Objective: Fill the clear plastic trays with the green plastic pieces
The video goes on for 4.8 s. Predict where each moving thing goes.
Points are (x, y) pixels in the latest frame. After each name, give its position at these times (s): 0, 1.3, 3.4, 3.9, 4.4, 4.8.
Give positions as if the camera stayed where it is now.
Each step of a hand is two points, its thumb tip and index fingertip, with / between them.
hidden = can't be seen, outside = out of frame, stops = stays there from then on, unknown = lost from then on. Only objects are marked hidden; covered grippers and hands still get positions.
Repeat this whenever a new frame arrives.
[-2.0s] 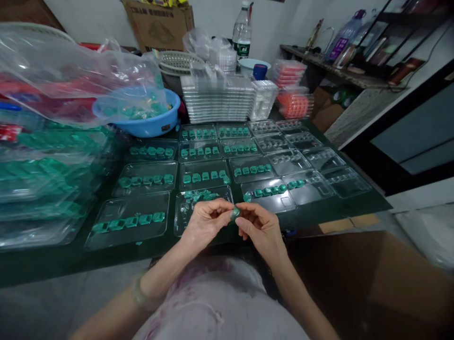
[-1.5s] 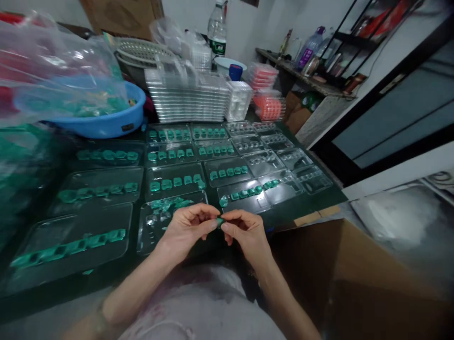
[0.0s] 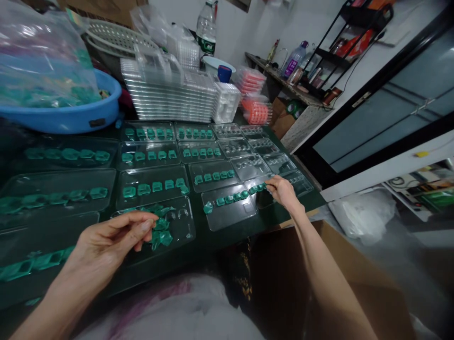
green plastic piece: hidden (128, 242) (278, 182) (273, 188) stops
left hand: (154, 223)/(155, 219) (129, 237)/(137, 231) unknown
right hand: (270, 186)/(265, 185) (152, 248)/(148, 233) (277, 182)/(276, 180) (270, 184)/(271, 186) (264, 188)/(265, 179) (189, 235)/(185, 225)

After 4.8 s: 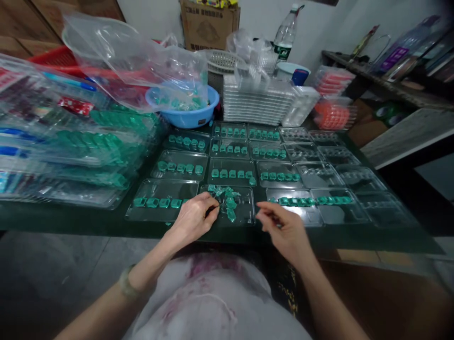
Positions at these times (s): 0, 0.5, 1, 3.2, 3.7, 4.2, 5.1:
green plastic piece: (216, 205) (228, 208) (245, 212) hidden (354, 199) stops
green plastic piece: hidden hidden hidden hidden (233, 212) (230, 207) (243, 206)
left hand: (217, 208)/(220, 210) (226, 211)/(232, 214) (240, 206)/(241, 211) (224, 210)/(232, 205) (229, 215)/(231, 215) (226, 206)/(226, 212) (237, 208)/(234, 212)
right hand: (262, 214)/(257, 206) (231, 211)/(226, 209) (248, 218)/(243, 207) (345, 197)/(348, 187) (237, 221)/(235, 213) (238, 213)/(234, 205) (252, 214)/(246, 209)

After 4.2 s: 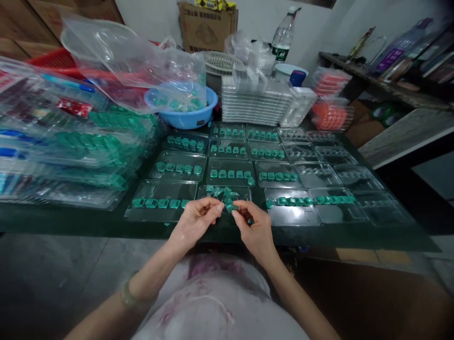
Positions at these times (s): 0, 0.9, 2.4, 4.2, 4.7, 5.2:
green plastic piece: (229, 207) (246, 204) (255, 211) (371, 195) hidden hidden
left hand: (225, 206)/(225, 212) (235, 208)/(232, 212) (246, 209)/(244, 225) unknown
right hand: (237, 213)/(233, 205) (250, 214)/(245, 209) (252, 220)/(251, 217) (365, 196)/(364, 195) unknown

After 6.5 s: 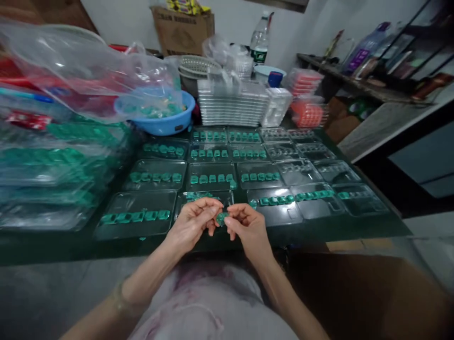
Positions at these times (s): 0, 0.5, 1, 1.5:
left hand: (221, 209)/(222, 208) (217, 223)/(225, 212) (221, 223)/(227, 220) (220, 219)/(228, 217)

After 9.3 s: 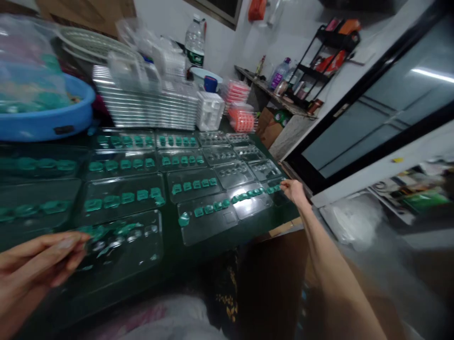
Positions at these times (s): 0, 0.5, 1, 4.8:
green plastic piece: (282, 186) (267, 202) hidden hidden

